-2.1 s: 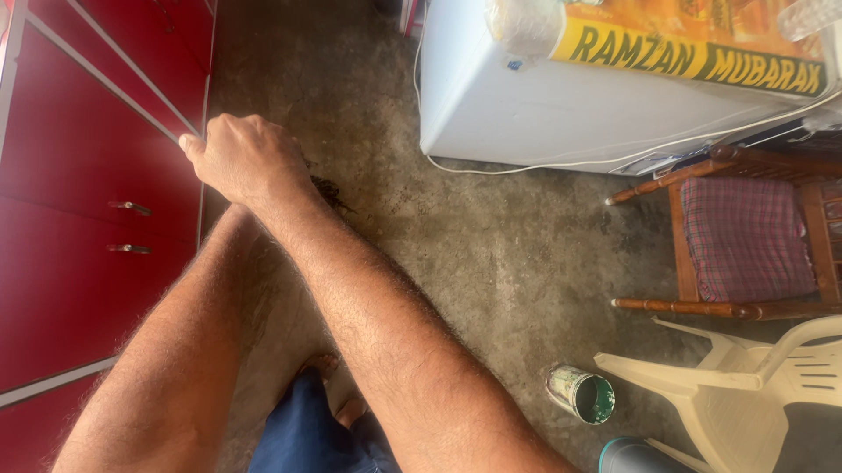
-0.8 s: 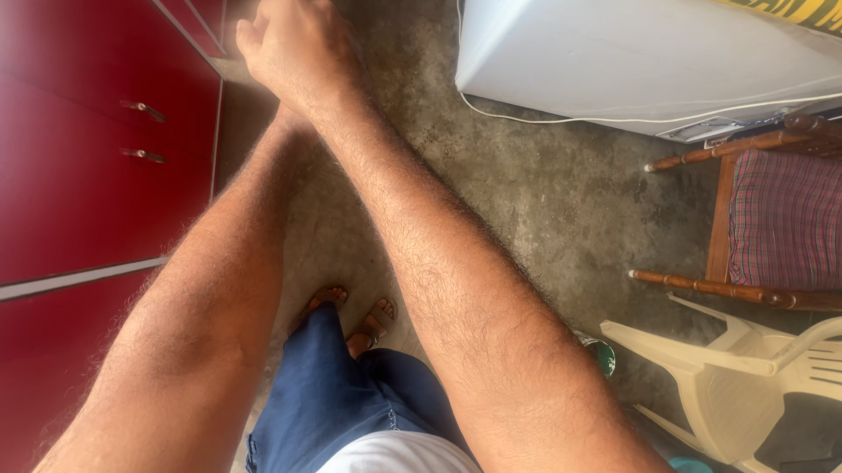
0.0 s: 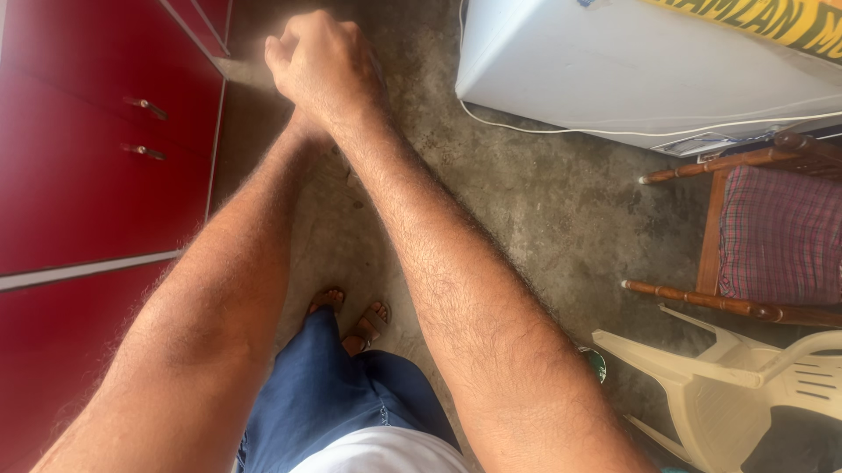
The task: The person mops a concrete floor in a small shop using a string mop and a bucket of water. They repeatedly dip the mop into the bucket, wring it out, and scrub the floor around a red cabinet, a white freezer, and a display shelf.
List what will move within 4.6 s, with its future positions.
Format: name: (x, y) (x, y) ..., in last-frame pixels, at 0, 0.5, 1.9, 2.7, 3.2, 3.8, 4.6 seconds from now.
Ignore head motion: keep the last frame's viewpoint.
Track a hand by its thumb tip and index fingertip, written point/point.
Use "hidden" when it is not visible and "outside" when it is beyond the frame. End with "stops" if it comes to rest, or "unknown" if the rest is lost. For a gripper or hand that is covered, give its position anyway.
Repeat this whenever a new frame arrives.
string mop with grey handle: hidden (279, 76) (327, 119) (459, 207) (329, 180) (379, 187) (426, 246)
left hand: (371, 89)/(360, 79) (378, 68)/(375, 58) (392, 146)/(386, 152) (499, 229)/(484, 225) (380, 192)/(380, 188) (415, 206)/(421, 194) (459, 286)/(462, 275)
right hand: (272, 40)/(288, 47) (292, 13)/(305, 26) (374, 102)/(368, 146) (533, 202)/(528, 238) (418, 157)/(407, 195) (454, 162)/(439, 202) (468, 275)/(455, 306)

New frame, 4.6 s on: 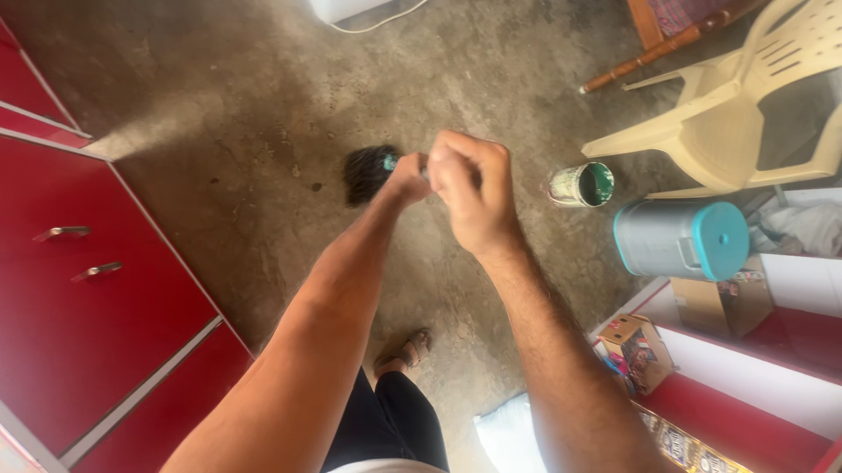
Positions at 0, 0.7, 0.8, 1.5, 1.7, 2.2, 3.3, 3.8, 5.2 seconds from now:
string mop with grey handle: (395, 166) (341, 280) (372, 277) (454, 257) (355, 303) (509, 251) (559, 273) (560, 244) (583, 264)
left hand: (447, 184)/(443, 174) (374, 259)/(376, 252) (405, 253)/(410, 244) (447, 243)/(450, 240) (381, 270)/(380, 268) (529, 247)/(529, 238) (560, 277)/(560, 267) (565, 245)/(562, 240) (572, 250)/(557, 236)
right hand: (445, 150)/(452, 185) (460, 255)/(458, 281) (497, 257)/(496, 284) (585, 264)/(574, 285) (483, 277)/(482, 302) (609, 306)/(599, 321) (679, 321)/(653, 332) (704, 253)/(675, 270) (717, 280)/(693, 294)

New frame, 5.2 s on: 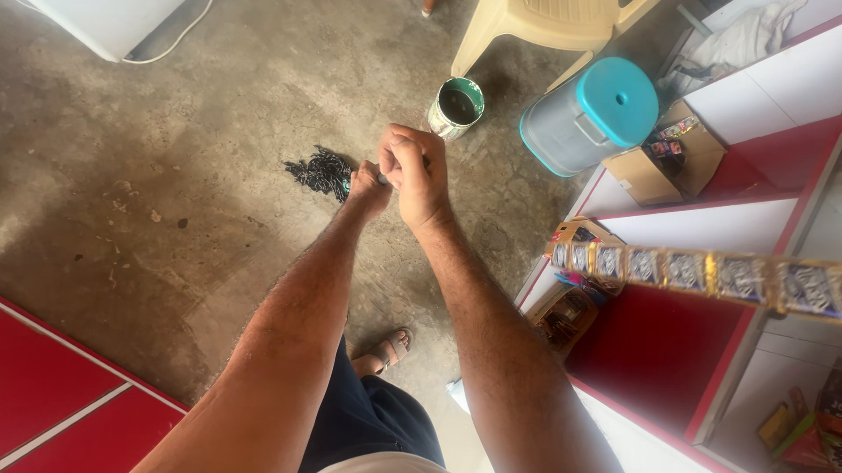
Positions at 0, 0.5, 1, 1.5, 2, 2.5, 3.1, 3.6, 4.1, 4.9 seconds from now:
string mop with grey handle: (350, 188) (343, 159) (431, 119) (404, 147) (401, 149) (401, 164) (402, 222) (411, 230) (358, 210) (356, 400)
small green and white bucket: (455, 108) (455, 108) (455, 108) (455, 108) (465, 120) (459, 140) (439, 207) (430, 226) (417, 236) (417, 236)
left hand: (390, 178)/(376, 171) (393, 149)/(374, 148) (442, 114)/(440, 98) (450, 122)/(448, 122) (442, 130)/(440, 131) (440, 152)/(442, 146) (419, 226)/(425, 222) (405, 238)/(411, 227) (377, 207)/(373, 205) (405, 276)/(400, 263)
right hand: (396, 140)/(393, 170) (389, 66)/(383, 112) (439, 105)/(446, 95) (439, 124)/(440, 124) (441, 133)/(443, 126) (440, 150)/(440, 148) (426, 238)/(420, 218) (401, 248)/(411, 226) (394, 186)/(378, 179) unknown

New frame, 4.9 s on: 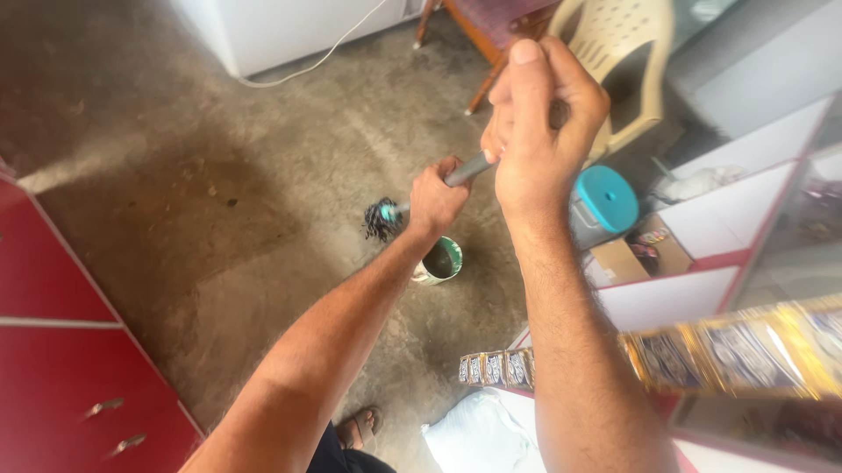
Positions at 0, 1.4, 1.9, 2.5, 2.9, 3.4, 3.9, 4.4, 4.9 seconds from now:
string mop with grey handle: (454, 179) (466, 256) (513, 235) (501, 256) (495, 265) (525, 234) (490, 242) (492, 275) (516, 348)
left hand: (469, 174)/(464, 173) (479, 267)/(466, 255) (515, 246)/(517, 233) (507, 266)/(499, 266) (504, 269)/(498, 266) (531, 243)/(525, 238) (502, 248)/(493, 252) (501, 273)/(492, 274) (510, 323)/(507, 308)
right hand: (528, 46)/(516, 101) (483, 216)/(476, 246) (575, 147)/(554, 198) (542, 195)/(527, 227) (534, 212)/(523, 245) (645, 104)/(599, 190) (570, 102)/(538, 170) (577, 175)/(540, 232) (609, 343)/(592, 400)

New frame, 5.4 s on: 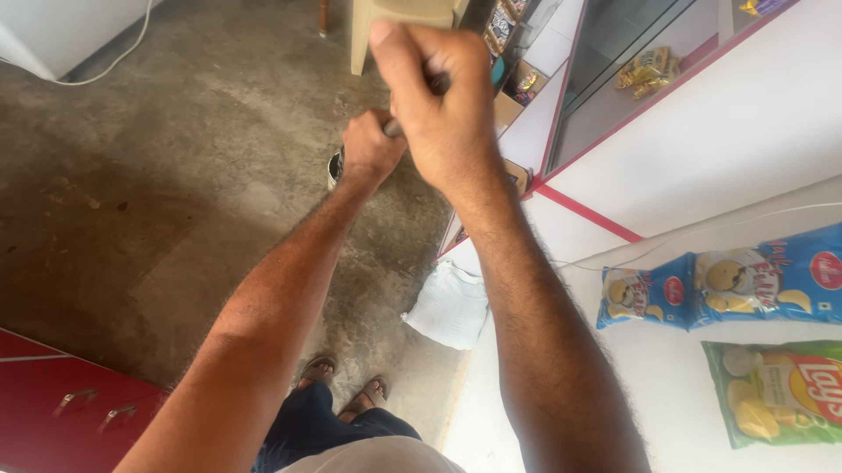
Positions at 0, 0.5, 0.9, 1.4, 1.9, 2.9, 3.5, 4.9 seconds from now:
string mop with grey handle: (392, 129) (379, 103) (373, 117) (383, 131) (364, 129) (358, 121) (362, 120) (383, 59)
left hand: (407, 124)/(399, 129) (403, 109)/(405, 108) (404, 115)/(392, 116) (408, 120)/(390, 134) (401, 126)/(385, 136) (395, 123)/(382, 132) (396, 129)/(381, 130) (407, 84)/(402, 87)
right hand: (386, 29)/(397, 97) outside/(362, 43) (302, 15)/(330, 91) (339, 44)/(356, 114) (304, 43)/(326, 113) (292, 34)/(311, 101) (300, 27)/(324, 99) outside

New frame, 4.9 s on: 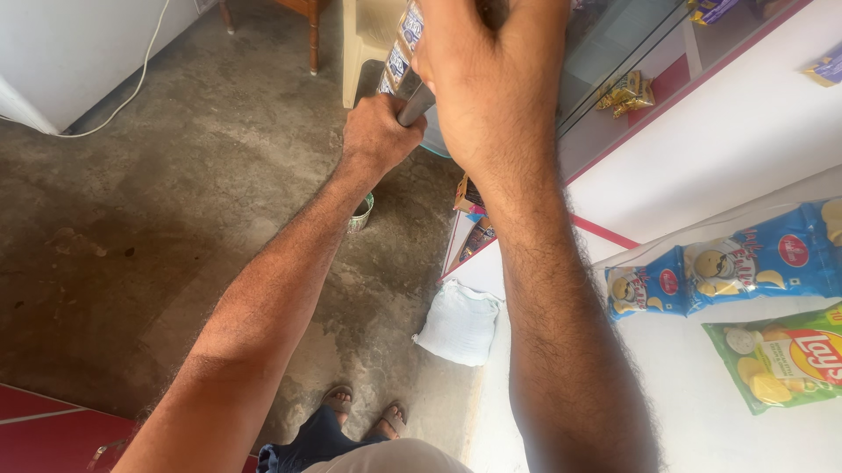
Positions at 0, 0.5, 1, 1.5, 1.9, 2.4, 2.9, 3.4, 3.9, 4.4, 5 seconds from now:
string mop with grey handle: (412, 110) (394, 116) (388, 116) (382, 122) (382, 127) (379, 128) (373, 131) (377, 137) (386, 125) (378, 159) (359, 119)
left hand: (419, 124)/(414, 126) (415, 125)/(404, 127) (421, 125)/(403, 128) (417, 126)/(398, 137) (416, 138)/(396, 141) (413, 142)/(391, 144) (403, 148)/(385, 146) (393, 156)/(384, 154) (401, 140)/(392, 147) (400, 174)/(389, 182) (378, 133)/(375, 126)
right hand: outside/(441, 36) outside/(396, 14) outside/(383, 19) outside/(370, 49) outside/(367, 54) outside/(369, 54) outside/(352, 21) outside/(364, 14) outside/(377, 22) (339, 15)/(352, 77) outside/(434, 59)

